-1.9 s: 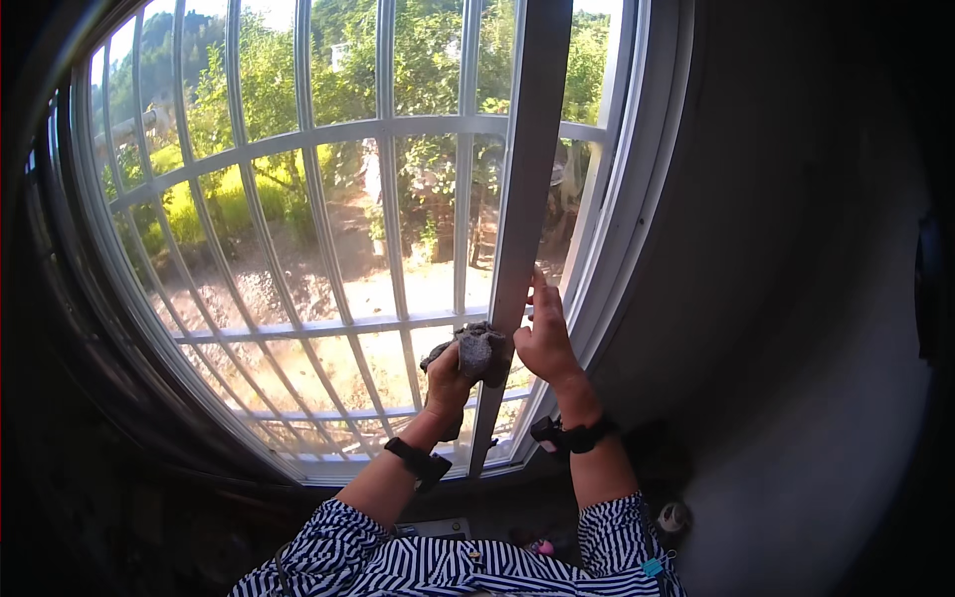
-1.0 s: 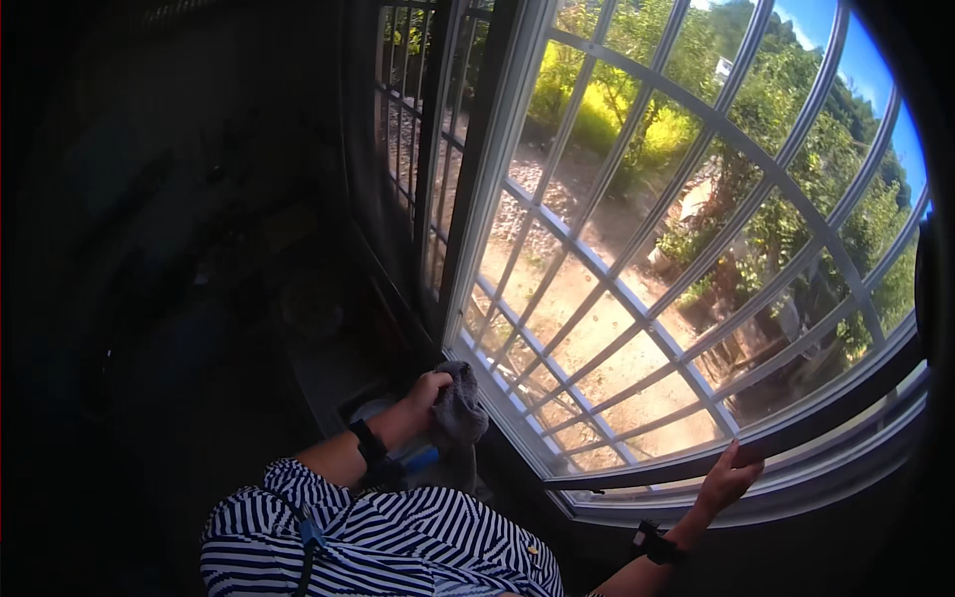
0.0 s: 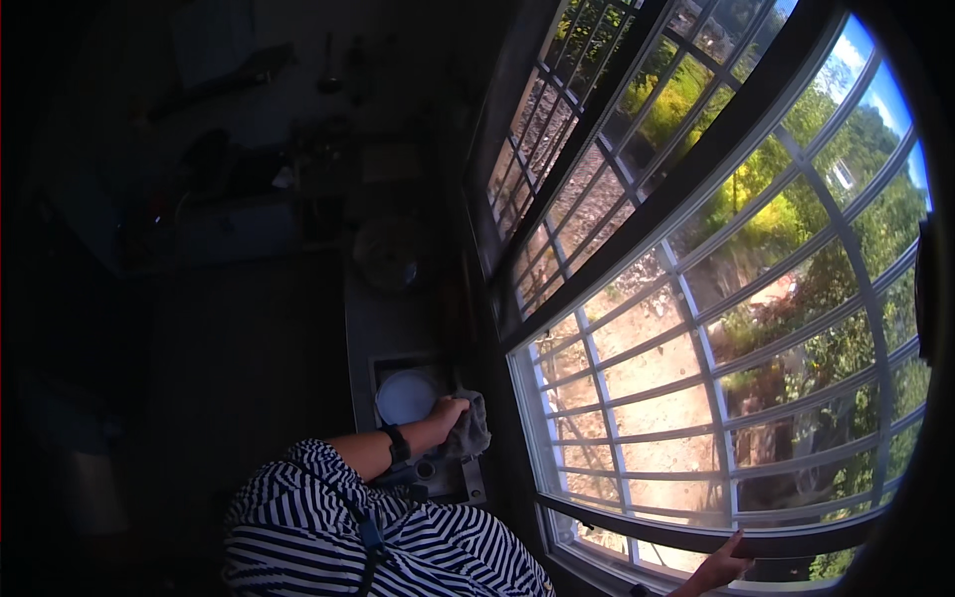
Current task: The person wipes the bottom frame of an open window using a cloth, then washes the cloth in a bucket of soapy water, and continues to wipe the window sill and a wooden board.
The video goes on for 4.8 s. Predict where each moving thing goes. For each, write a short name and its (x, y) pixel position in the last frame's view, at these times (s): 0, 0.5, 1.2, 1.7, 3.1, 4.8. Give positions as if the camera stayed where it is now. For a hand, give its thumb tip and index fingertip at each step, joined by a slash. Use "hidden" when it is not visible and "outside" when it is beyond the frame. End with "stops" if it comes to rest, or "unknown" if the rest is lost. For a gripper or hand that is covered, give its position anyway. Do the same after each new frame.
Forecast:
grey cloth: (470, 425) (444, 407) (414, 399) (402, 406) (399, 408) (375, 422)
dark-framed sliding window panel: (694, 313) (671, 305) (636, 294) (632, 329) (674, 375) (674, 375)
white-framed sliding glass pane: (582, 134) (582, 134) (582, 134) (582, 134) (582, 134) (588, 201)
left hand: (468, 404)/(474, 409) (440, 387)/(445, 389) (404, 380)/(412, 382) (393, 383)/(399, 380) (388, 385)/(395, 384) (352, 401)/(354, 398)
right hand: (742, 531)/(748, 548) (736, 475)/(746, 494) (718, 401)/(739, 421) (726, 433)/(744, 454) (752, 522)/(753, 527) (595, 289)/(597, 289)

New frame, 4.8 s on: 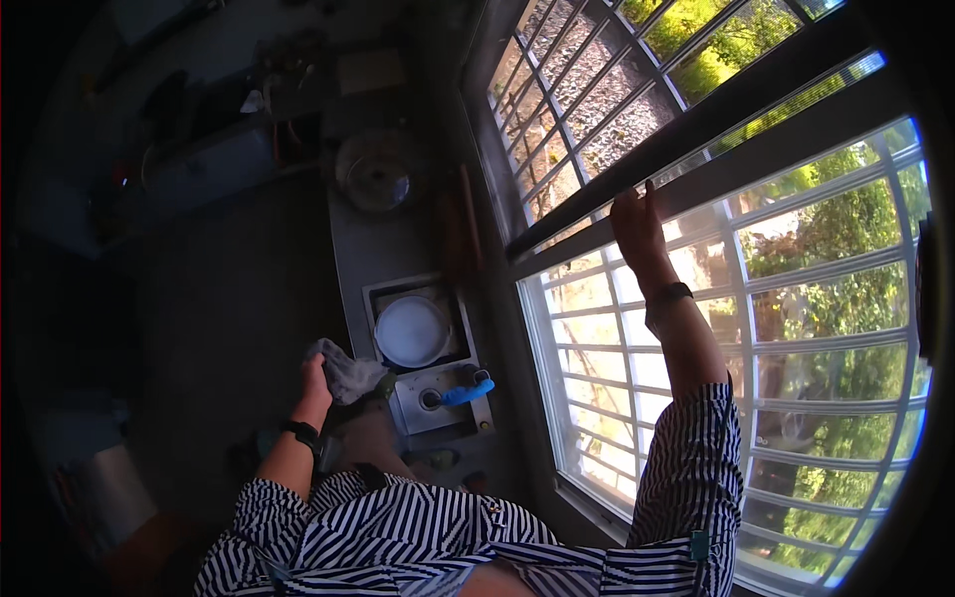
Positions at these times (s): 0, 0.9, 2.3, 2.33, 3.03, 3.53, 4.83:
grey cloth: (348, 375) (348, 369) (329, 367) (331, 370) (317, 381) (318, 374) (336, 227)
white-framed sliding glass pane: (612, 97) (646, 205) (655, 337) (646, 333) (621, 323) (601, 328) (717, 216)
left hand: (319, 353)/(323, 347) (322, 353)/(327, 350) (309, 355)/(314, 348) (309, 357)/(313, 350) (299, 370)/(304, 362) (289, 366)/(294, 358) (322, 211)/(325, 200)
right hand: (620, 214)/(622, 214) (650, 402)/(651, 400) (608, 192)/(616, 169) (607, 180)/(616, 157) (634, 189)/(641, 184) (620, 211)/(645, 194) (635, 204)/(652, 211)

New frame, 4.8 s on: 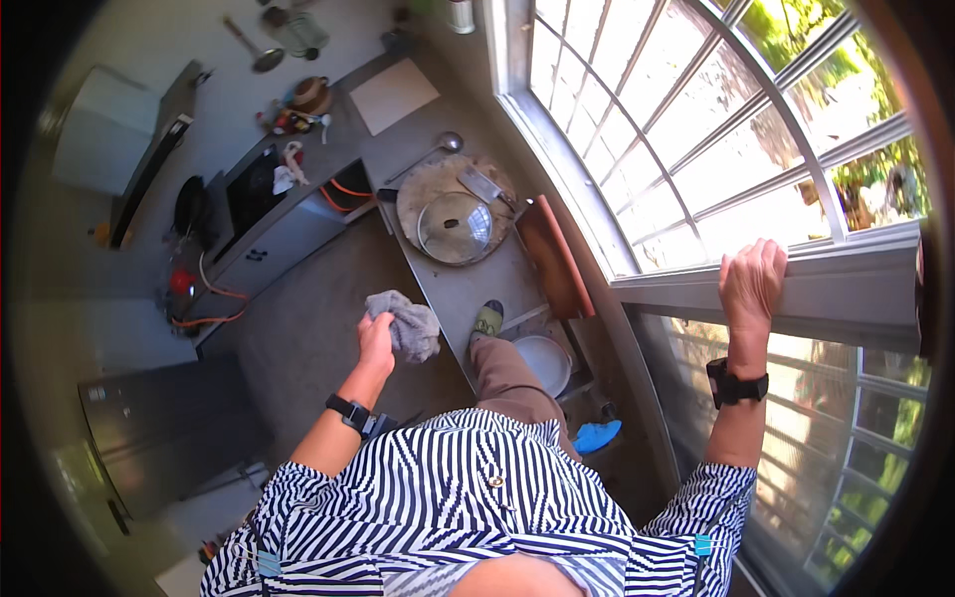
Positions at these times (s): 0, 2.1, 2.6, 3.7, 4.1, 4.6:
grey cloth: (409, 325) (638, 261) (641, 261) (650, 267) (658, 296) (651, 275)
left hand: (390, 315)/(390, 300) (530, 128)/(528, 126) (521, 127)/(522, 124) stops
right hand: (728, 255)/(748, 262) (655, 257)/(664, 264) (646, 259)/(655, 260) (652, 263)/(663, 259) (664, 290)/(668, 296) (661, 278)/(668, 283)

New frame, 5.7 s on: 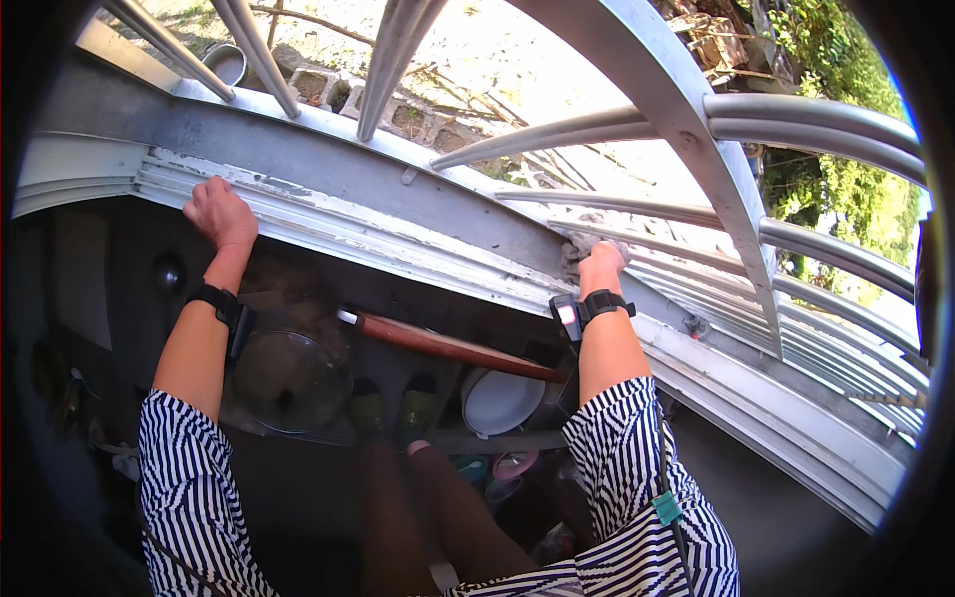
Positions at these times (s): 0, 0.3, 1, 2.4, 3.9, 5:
grey cloth: (585, 252) (611, 280) (582, 222) (523, 194) (434, 182) (381, 106)
right hand: (587, 259)/(595, 244) (662, 285)/(660, 266) (636, 236)/(632, 214) (519, 178)/(556, 184) (441, 168)/(462, 155) (399, 93)/(387, 71)

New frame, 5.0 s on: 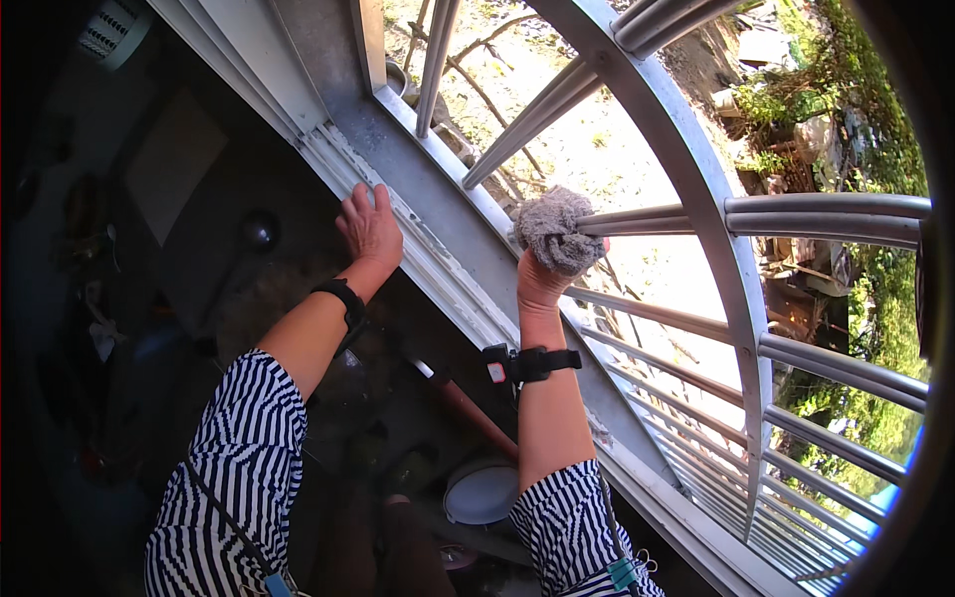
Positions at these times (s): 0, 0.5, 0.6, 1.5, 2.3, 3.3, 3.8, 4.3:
grey cloth: (557, 230) (572, 270) (606, 242) (573, 119) (485, 196) (477, 70) (442, 102) (440, 152)
left hand: (381, 211)/(378, 192) (378, 213)/(377, 190) (380, 213)/(379, 190) (389, 216)/(388, 191) (392, 213)/(390, 181) (422, 207)/(414, 183) (426, 207)/(416, 188) (430, 202)/(420, 182)
right hand: (576, 229)/(573, 206) (582, 260)/(593, 238) (598, 239)/(627, 221) (549, 122)/(574, 125) (476, 185)/(483, 169) (469, 53)/(535, 30) (426, 92)/(446, 87) (422, 167)/(436, 159)

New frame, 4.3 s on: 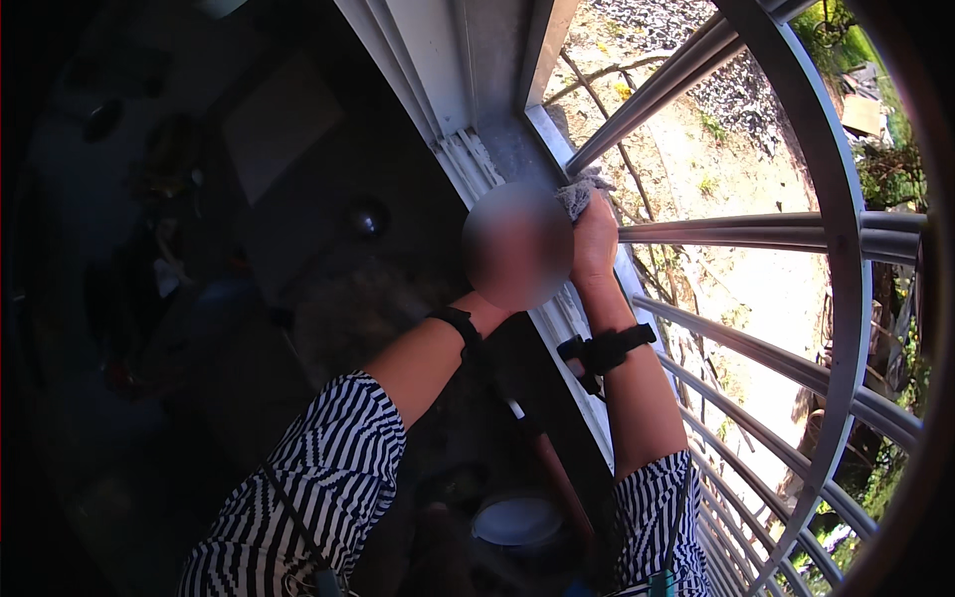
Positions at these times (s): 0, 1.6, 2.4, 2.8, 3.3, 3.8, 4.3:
grey cloth: (579, 194) (621, 313) (590, 250) (596, 277) (599, 296) (578, 206) (558, 240)
left hand: (561, 246)/(554, 223) (491, 207)/(490, 187) (496, 208)/(497, 193) (493, 213)/(495, 198) (500, 215)/(502, 203) (504, 219)/(504, 202) (507, 221)/(506, 202)
right hand: (558, 206)/(572, 200) (623, 323)/(655, 301) (604, 255)/(617, 237) (588, 286)/(603, 266) (599, 315)/(608, 290) (567, 213)/(578, 189) (568, 252)/(575, 245)

